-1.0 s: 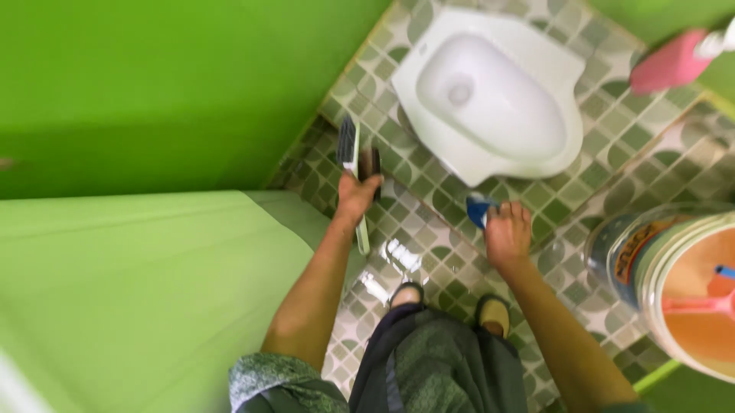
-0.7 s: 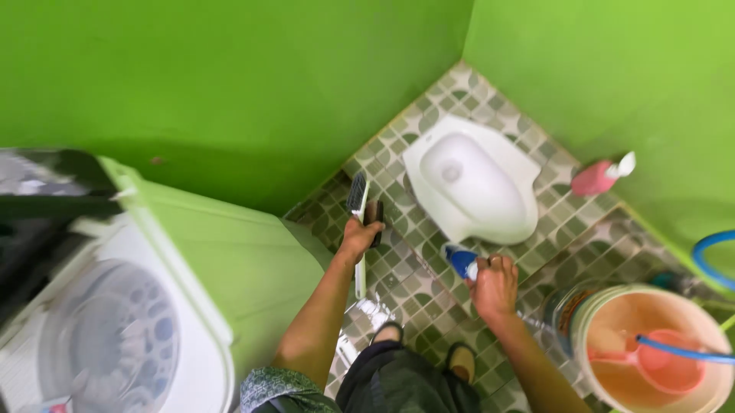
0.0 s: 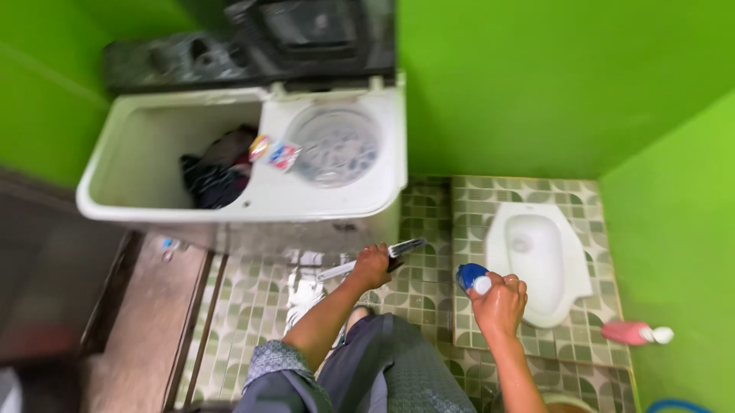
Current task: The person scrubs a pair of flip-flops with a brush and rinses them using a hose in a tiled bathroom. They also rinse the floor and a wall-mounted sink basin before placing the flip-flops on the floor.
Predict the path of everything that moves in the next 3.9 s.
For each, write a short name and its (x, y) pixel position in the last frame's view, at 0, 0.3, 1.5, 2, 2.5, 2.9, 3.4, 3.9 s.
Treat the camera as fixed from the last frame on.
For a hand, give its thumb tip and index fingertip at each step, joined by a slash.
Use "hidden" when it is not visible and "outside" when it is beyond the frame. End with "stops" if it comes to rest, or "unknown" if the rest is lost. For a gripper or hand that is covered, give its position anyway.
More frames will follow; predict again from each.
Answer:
white-handled brush and dark scrub brush: (382, 257) (304, 282) (333, 273) (298, 287) (230, 342) (188, 376) outside (124, 409)
blue bottle with white cap: (472, 279) (397, 270) (396, 287) (379, 284) (305, 287) (228, 292) (142, 319) (86, 296)
left hand: (388, 281)/(381, 250) (315, 301)/(303, 273) (335, 296)/(332, 264) (309, 306)/(292, 274) (250, 348)/(219, 332) (209, 370)/(176, 371) (177, 409)/outside (141, 391)/outside
right hand: (472, 295)/(488, 278) (404, 286)/(415, 264) (397, 304)/(415, 284) (381, 300)/(390, 277) (313, 298)/(311, 272) (240, 299)/(230, 276) (152, 319)/(138, 298) (91, 294)/(81, 278)

